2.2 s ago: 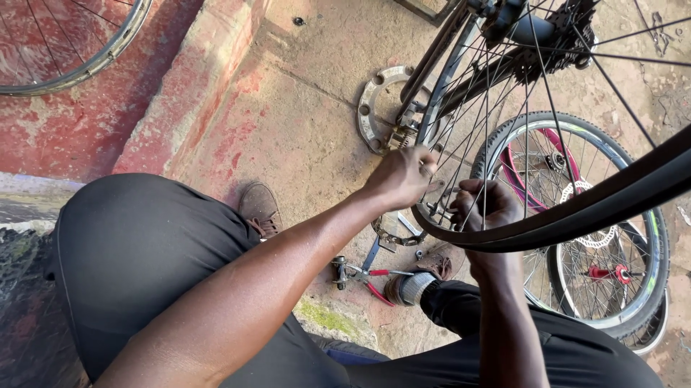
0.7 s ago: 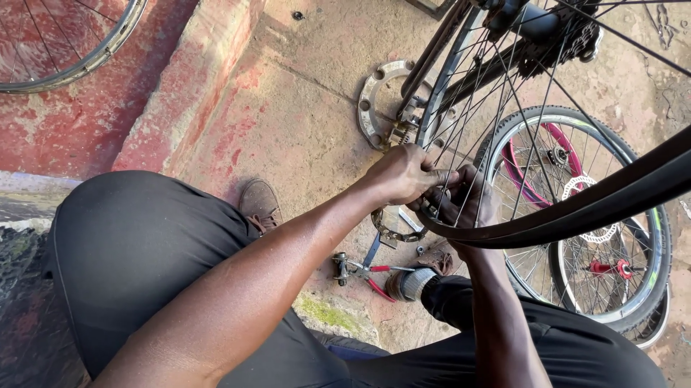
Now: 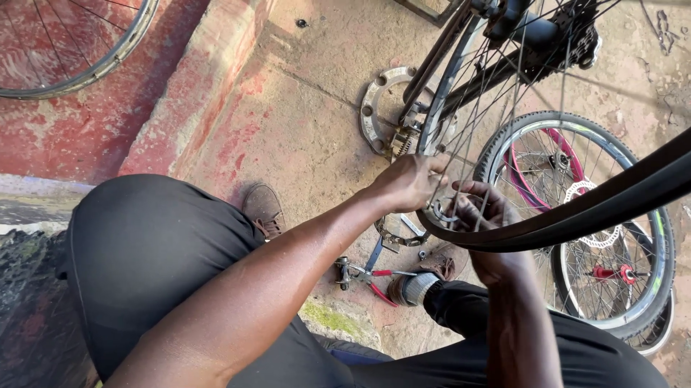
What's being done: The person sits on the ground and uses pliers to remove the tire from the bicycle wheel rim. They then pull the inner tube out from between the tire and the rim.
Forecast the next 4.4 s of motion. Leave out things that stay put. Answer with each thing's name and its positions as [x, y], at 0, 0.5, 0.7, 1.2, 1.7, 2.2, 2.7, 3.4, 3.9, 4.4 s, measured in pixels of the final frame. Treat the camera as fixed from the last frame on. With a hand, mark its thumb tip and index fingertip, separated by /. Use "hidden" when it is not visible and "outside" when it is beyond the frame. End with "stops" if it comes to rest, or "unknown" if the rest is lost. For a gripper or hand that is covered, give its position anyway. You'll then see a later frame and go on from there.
small metal spoke wrench: [447, 210] [436, 205] [435, 205] [436, 205] [437, 202] [443, 204] [435, 199] [438, 195] [439, 193] [440, 204]
left hand: [440, 183]/[442, 182] [440, 180]/[438, 180] [440, 181]/[437, 187] [442, 176]/[436, 190] [443, 182]/[434, 189] [447, 153]/[436, 174] [435, 174]/[428, 179] [440, 165]/[429, 176] [446, 163]/[435, 183] [437, 164]/[434, 172]
right hand: [460, 197]/[458, 188] [447, 187]/[448, 185] [448, 186]/[450, 186] [450, 187]/[446, 184] [443, 192]/[447, 188] [453, 192]/[456, 185] [440, 183]/[439, 177] [432, 193]/[433, 181] [422, 194]/[434, 184] [441, 184]/[441, 188]

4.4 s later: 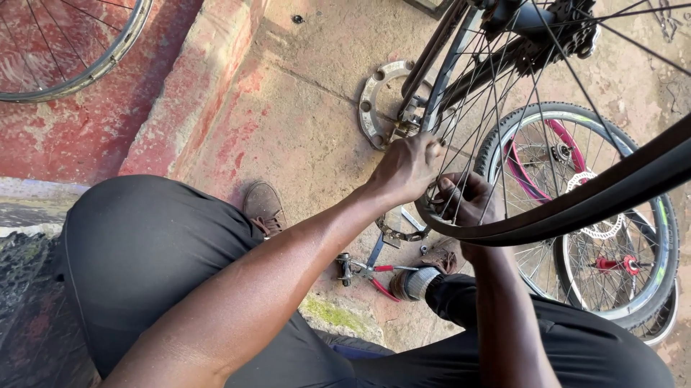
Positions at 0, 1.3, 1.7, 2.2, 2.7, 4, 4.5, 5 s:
left hand: [435, 159]/[432, 167] [441, 175]/[433, 183] [440, 175]/[435, 182] [440, 175]/[428, 180] [435, 168]/[426, 168] [434, 177]/[423, 183] [436, 175]/[423, 181] [439, 175]/[435, 179]
right hand: [439, 179]/[440, 183] [443, 185]/[445, 175] [438, 186]/[442, 179] [433, 183]/[438, 178] [447, 177]/[455, 169] [432, 185]/[432, 177] [429, 187]/[436, 175] [444, 181]/[446, 178]

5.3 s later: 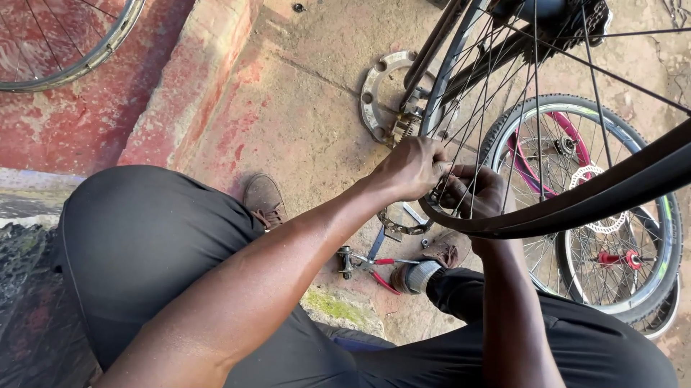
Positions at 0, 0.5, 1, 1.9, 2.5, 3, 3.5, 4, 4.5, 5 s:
black tireless bicycle wheel: [545, 108] [548, 111] [548, 118] [522, 118] [553, 98] [551, 94] [550, 95] [551, 99] stops
left hand: [441, 162]/[437, 173] [445, 173]/[444, 179] [449, 187]/[455, 185] [433, 193]/[437, 181] [433, 189]/[437, 188] [439, 203]/[425, 188] [428, 194]/[423, 175] [433, 186]/[433, 169] [431, 171]/[429, 182] [439, 170]/[433, 181]
right hand: [443, 173]/[448, 171] [441, 177]/[443, 173] [446, 178]/[447, 175] [451, 181]/[460, 170] [454, 186]/[443, 174] [460, 191]/[441, 176] [448, 191]/[439, 175] stops

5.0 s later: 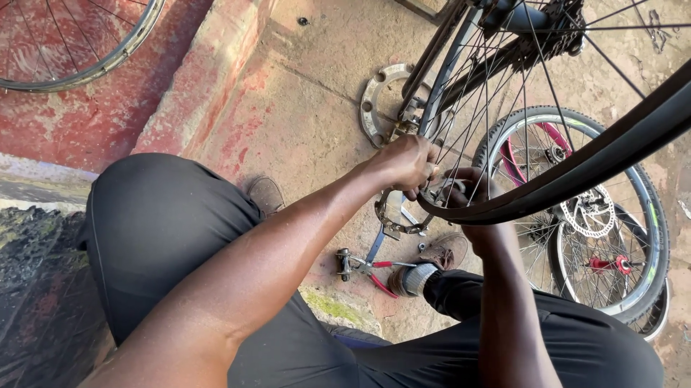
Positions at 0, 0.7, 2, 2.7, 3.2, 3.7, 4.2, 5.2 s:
black tireless bicycle wheel: [534, 102] [536, 104] [533, 106] [533, 104] [533, 107] [524, 127] stops
small metal spoke wrench: [443, 192] [438, 189] [435, 182] [438, 184] [443, 185] [559, 171] hidden hidden
left hand: [437, 168]/[431, 179] [437, 165]/[430, 180] [435, 129]/[428, 147] [441, 172]/[429, 163] [445, 164]/[435, 173] [452, 43]/[468, 112] [387, 162]/[377, 185] [404, 142]/[393, 162]
right hand: [446, 187]/[450, 178] [440, 167]/[436, 168] [432, 173]/[440, 168] [440, 172]/[444, 166] [441, 165]/[444, 159] [573, 167]/[570, 157] [489, 236]/[506, 220] [464, 240]/[486, 221]

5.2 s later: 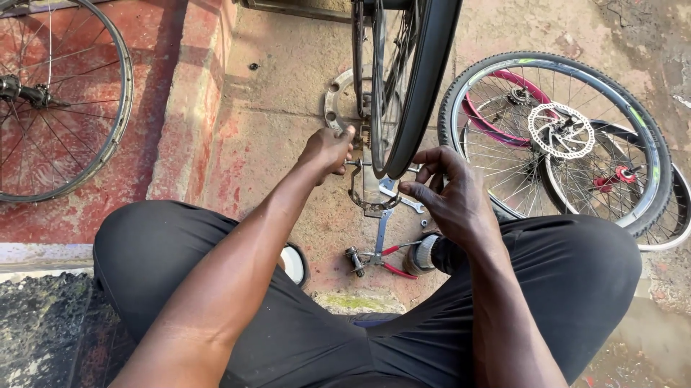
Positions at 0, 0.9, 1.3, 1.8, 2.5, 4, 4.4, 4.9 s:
left hand: [348, 128]/[348, 149] [341, 152]/[344, 158] [346, 132]/[347, 142] [351, 121]/[354, 134] [342, 87]/[367, 112] [370, 168]/[371, 154] [372, 120]/[377, 131] [374, 58]/[387, 23]
right hand: [398, 184]/[414, 162] [395, 188]/[411, 166] [395, 187]/[410, 166] [389, 185]/[405, 178] [388, 187]/[408, 178] [390, 170]/[403, 178] [491, 100]/[481, 98] [389, 178]/[392, 170]

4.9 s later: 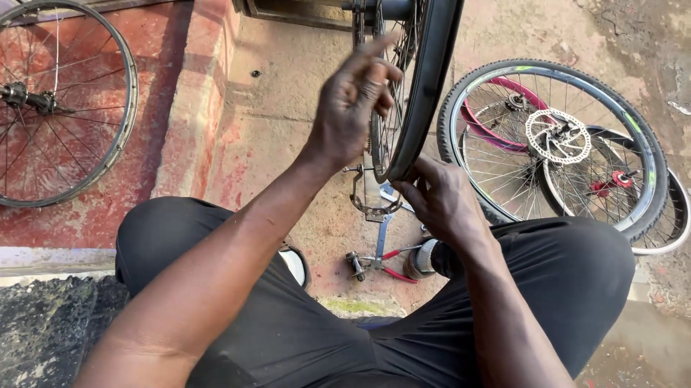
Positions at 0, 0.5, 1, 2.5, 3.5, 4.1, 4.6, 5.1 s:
black tireless bicycle wheel: [410, 80] [414, 86] [414, 84] [414, 86] [431, 66] [433, 66] [436, 72] [435, 74]
left hand: [381, 69]/[394, 36] [362, 102]/[367, 119] [360, 117]/[360, 131] [380, 118]/[380, 131] [396, 134]/[380, 135] [388, 126]/[379, 134] [390, 126]/[380, 133] [387, 123]/[384, 154]
right hand: [394, 184]/[397, 176] [399, 189]/[415, 177] [397, 182]/[415, 184] [404, 177]/[414, 174] [399, 157]/[401, 145] [385, 153]/[389, 146] [388, 148]/[390, 146] [398, 156]/[390, 149]

